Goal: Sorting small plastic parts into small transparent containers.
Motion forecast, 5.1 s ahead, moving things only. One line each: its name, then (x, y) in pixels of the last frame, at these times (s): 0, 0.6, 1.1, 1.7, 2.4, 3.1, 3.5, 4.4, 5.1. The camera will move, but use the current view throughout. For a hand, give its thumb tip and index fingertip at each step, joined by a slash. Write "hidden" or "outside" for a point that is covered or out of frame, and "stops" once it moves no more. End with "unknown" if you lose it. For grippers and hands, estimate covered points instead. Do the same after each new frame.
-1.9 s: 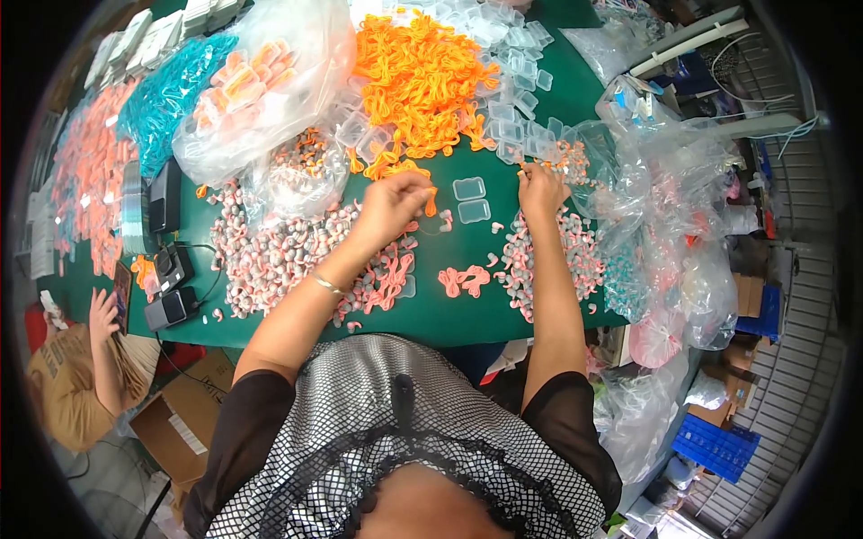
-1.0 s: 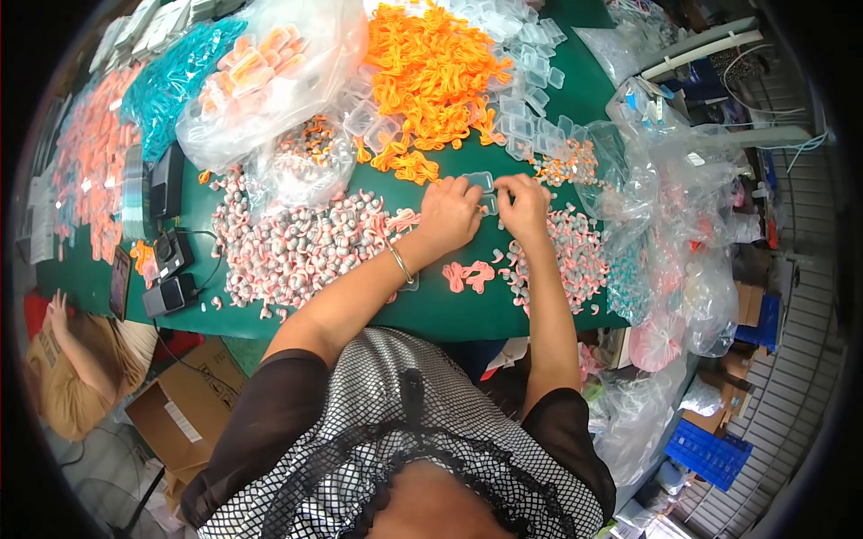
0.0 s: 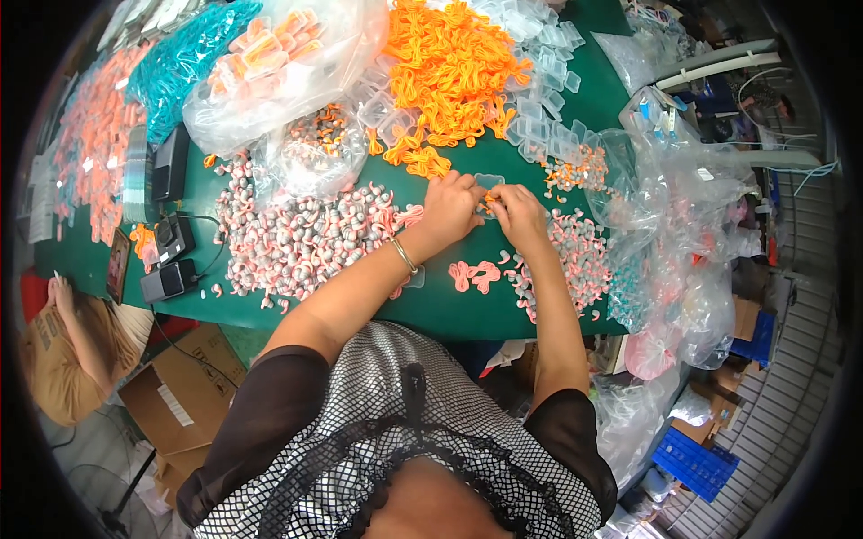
small clear hinged plastic case: hidden hidden hidden hidden (532, 145) (491, 186) stops
left hand: (478, 223)/(484, 195) (477, 222)/(482, 194) (478, 222)/(483, 194) (489, 210)/(489, 196) (247, 63)/(235, 60) (340, 139)/(340, 133) (326, 127)/(329, 124) (481, 189)/(481, 183) (474, 198)/(473, 188)
right hand: (492, 202)/(497, 194) (493, 210)/(490, 199) (498, 201)/(495, 189) (495, 213)/(500, 194) (537, 159)/(538, 137) (509, 171)/(504, 160) (551, 184)/(551, 176) (538, 181)/(543, 175) (488, 200)/(491, 193)

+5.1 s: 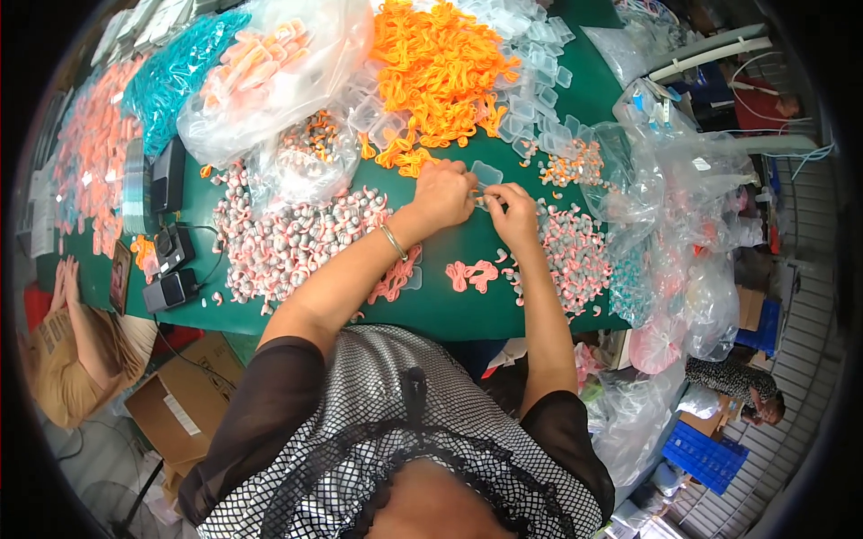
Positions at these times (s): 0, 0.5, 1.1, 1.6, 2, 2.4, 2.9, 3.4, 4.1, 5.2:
small clear hinged plastic case: (484, 185) (481, 193) (488, 186) (485, 186) (486, 188) (488, 198) (467, 160) hidden hidden hidden
bundled orange cord: hidden (471, 133) (489, 186) (478, 196) (483, 198) (486, 201) hidden hidden hidden hidden
left hand: (470, 198)/(469, 188) (470, 207)/(474, 181) (471, 210)/(474, 182) (472, 210)/(473, 184) (472, 211)/(474, 185) (477, 203)/(481, 183) (464, 168)/(456, 154) (231, 73)/(219, 64) (327, 155)/(325, 143) (477, 191)/(474, 189)
right hand: (484, 200)/(487, 192) (466, 144)/(477, 140) (501, 196)/(501, 187) (494, 203)/(489, 192) (500, 184)/(501, 167) (492, 206)/(494, 186) (521, 160)/(527, 150) (479, 192)/(486, 185) (477, 197)/(481, 194) (495, 194)/(498, 190)

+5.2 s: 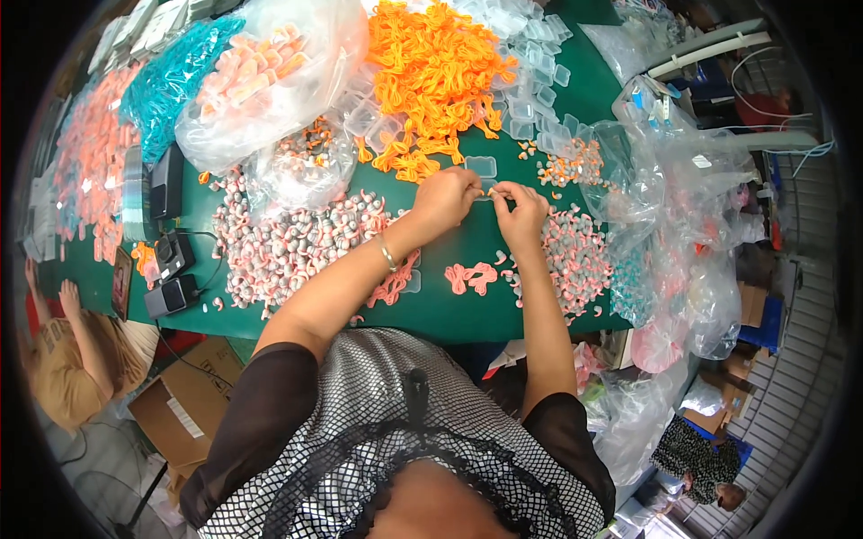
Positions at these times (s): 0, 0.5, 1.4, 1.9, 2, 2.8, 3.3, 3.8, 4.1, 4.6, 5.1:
small clear hinged plastic case: (480, 177) (481, 178) (482, 179) (481, 177) (482, 177) (490, 191) (415, 129) hidden hidden hidden hidden
small clear hinged plastic case: hidden hidden hidden hidden hidden hidden hidden (497, 161) (486, 174) stops
bundled orange cord: hidden hidden (490, 173) (477, 187) (477, 186) hidden hidden hidden hidden hidden hidden
left hand: (475, 192)/(472, 190) (475, 190)/(475, 188) (445, 173)/(450, 161) (472, 204)/(474, 177) (472, 204)/(473, 177) (478, 194)/(479, 182) (409, 141)/(410, 127) (226, 89)/(218, 75) (314, 159)/(317, 148) (314, 140)/(311, 136) (318, 141)/(324, 134)
right hand: (493, 196)/(496, 192) (492, 195)/(495, 193) (495, 180)/(497, 169) (491, 188)/(488, 181) (491, 191)/(488, 184) (493, 196)/(493, 181) (518, 147)/(524, 136) (496, 183)/(495, 179) (485, 200)/(483, 193) (485, 203)/(482, 195) (526, 159)/(526, 150)

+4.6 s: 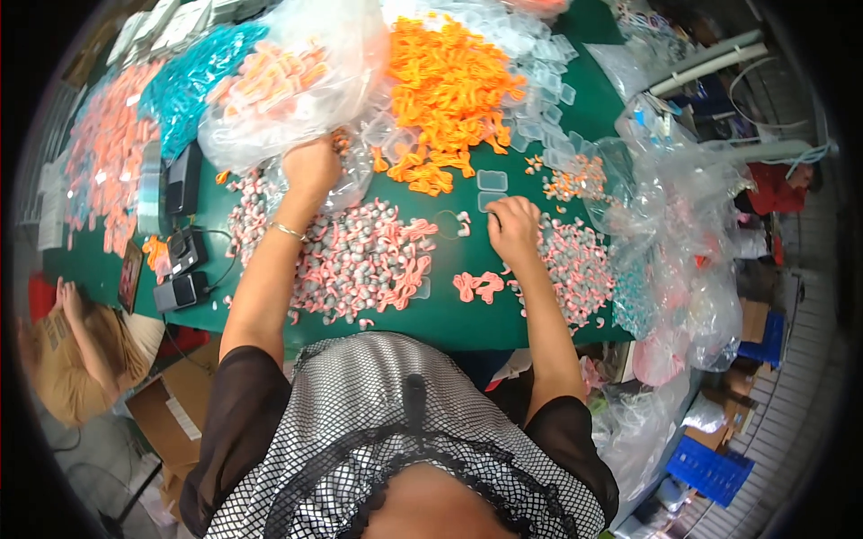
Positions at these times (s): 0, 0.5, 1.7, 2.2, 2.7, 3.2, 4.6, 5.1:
small clear hinged plastic case: (492, 190) (492, 193) (495, 195) (493, 195) (494, 198) (493, 199) (315, 90) hidden
bundled orange cord: hidden hidden hidden (500, 148) (521, 168) (490, 207) hidden hidden
small orange and grey earplug: hidden (343, 148) (491, 208) (490, 208) (489, 211) hidden hidden hidden
small orange and grey earplug: hidden (532, 165) (500, 210) (499, 208) (498, 212) hidden hidden hidden
left hand: (333, 148)/(329, 144) (337, 148)/(343, 142) (487, 219)/(488, 194) (484, 219)/(488, 191) (483, 223)/(487, 195) (482, 225)/(485, 198) (306, 96)/(300, 87) (248, 87)/(238, 78)
right hand: (494, 216)/(491, 208) (534, 175)/(534, 166) (526, 167)/(530, 157) (515, 159)/(520, 151) (530, 175)/(531, 167) (506, 210)/(504, 202) (522, 152)/(524, 148) (504, 202)/(508, 199)

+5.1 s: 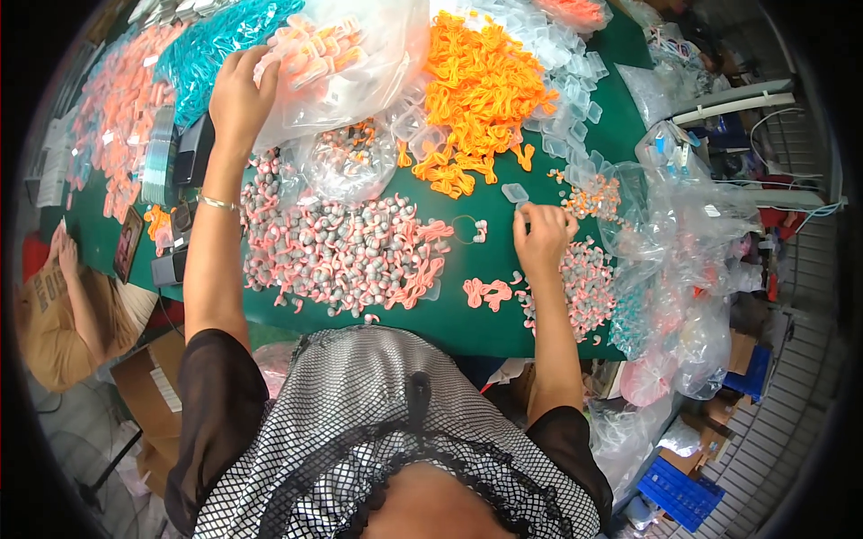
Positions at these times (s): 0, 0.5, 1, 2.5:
small clear hinged plastic case: (518, 199) (504, 215) (504, 212) (511, 215)
left hand: (277, 62)/(267, 50) (425, 194)/(426, 186) (362, 156)/(363, 149) (463, 201)/(465, 195)
right hand: (521, 212)/(526, 210) (513, 212)/(520, 199) (513, 211)/(515, 204) (554, 177)/(557, 171)

